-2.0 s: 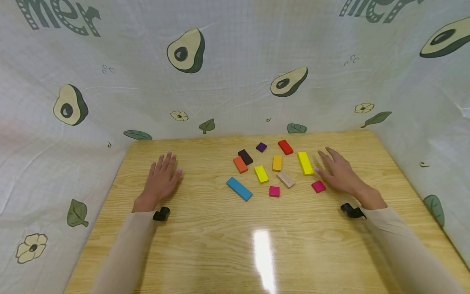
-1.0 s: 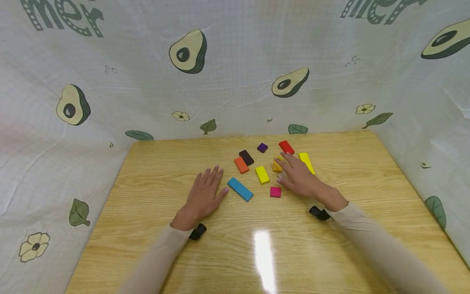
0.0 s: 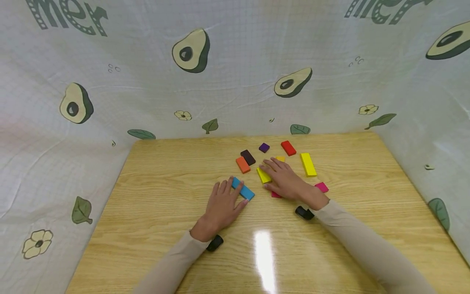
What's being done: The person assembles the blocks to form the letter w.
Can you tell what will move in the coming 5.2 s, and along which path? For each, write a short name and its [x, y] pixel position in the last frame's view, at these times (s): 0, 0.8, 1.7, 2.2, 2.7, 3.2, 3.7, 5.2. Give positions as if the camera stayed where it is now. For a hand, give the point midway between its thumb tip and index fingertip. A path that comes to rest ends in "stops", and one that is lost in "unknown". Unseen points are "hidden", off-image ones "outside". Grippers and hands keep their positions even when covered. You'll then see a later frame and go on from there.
long blue block: [242, 189] [240, 189] [200, 180] stops
short yellow block: [264, 175] [263, 175] [263, 175] [263, 175] [255, 174] [231, 171] [207, 167] [191, 168]
left hand: [246, 193] [246, 196] [204, 186] [202, 189] stops
right hand: [264, 177] [262, 178] [263, 177] [263, 177] [254, 176] [230, 173] [205, 169] [188, 167]

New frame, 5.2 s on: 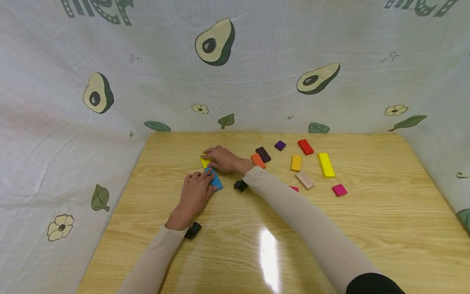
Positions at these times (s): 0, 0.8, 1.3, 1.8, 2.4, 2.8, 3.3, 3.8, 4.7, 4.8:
pink square block: [295, 189] [295, 189] [295, 189] [295, 189] [288, 191] [264, 190] [240, 191] [233, 191] [229, 191] [229, 191]
left hand: [216, 184] [210, 174] stops
right hand: [203, 161] [245, 161] [282, 177] [294, 195] [289, 195] [264, 193] [238, 194] [231, 193] [227, 193] [227, 193]

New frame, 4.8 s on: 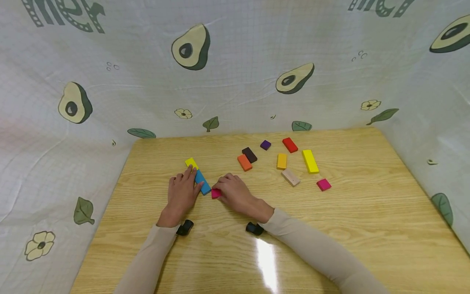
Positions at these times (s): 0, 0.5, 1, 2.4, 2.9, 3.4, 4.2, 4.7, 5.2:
red-orange block: [245, 163] [245, 163] [245, 163] [229, 178] [226, 179] stops
right hand: [215, 195] [217, 192] [242, 167] [228, 180] [224, 181] [223, 182] [253, 159] stops

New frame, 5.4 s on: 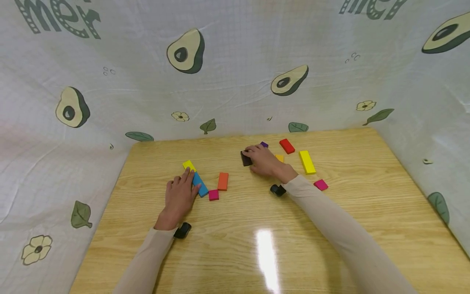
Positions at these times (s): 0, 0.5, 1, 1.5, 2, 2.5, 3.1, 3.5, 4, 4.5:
dark brown block: [246, 158] [245, 159] [242, 161] [233, 162] [227, 164] stops
left hand: [195, 180] [195, 180] [195, 180] [195, 180] [195, 180] [195, 180] [195, 180] [197, 179] [220, 176] [225, 176]
right hand: [247, 159] [245, 160] [242, 161] [233, 163] [226, 164] [224, 165] [224, 166] [228, 165] [249, 161] [269, 160]

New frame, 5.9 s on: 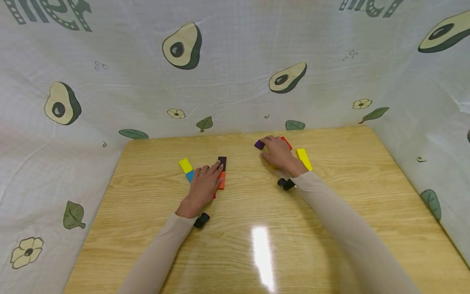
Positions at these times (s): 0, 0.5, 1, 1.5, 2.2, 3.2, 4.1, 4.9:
purple square block: [259, 145] [256, 145] [247, 150] [233, 154] stops
amber yellow block: [276, 160] [276, 160] [276, 160] [276, 160] [276, 160] [276, 160] [263, 161] [244, 165]
right hand: [262, 147] [257, 146] [247, 149] [233, 154] [232, 153] [276, 159] [262, 162] [243, 166]

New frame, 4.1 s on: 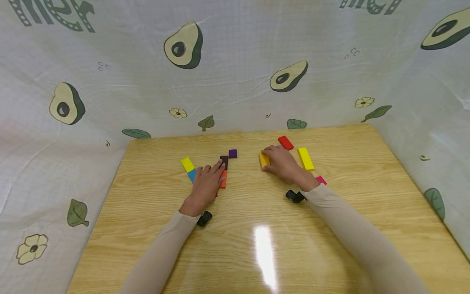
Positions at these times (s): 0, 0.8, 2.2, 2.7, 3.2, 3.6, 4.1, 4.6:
amber yellow block: [264, 160] [245, 163] stops
beige wooden block: [285, 176] [285, 176] [285, 176] [285, 176] [283, 176] [266, 180] [257, 180] [253, 178]
right hand: [264, 161] [245, 165] [282, 172] [292, 175] [284, 177] [267, 182] [257, 182] [253, 180]

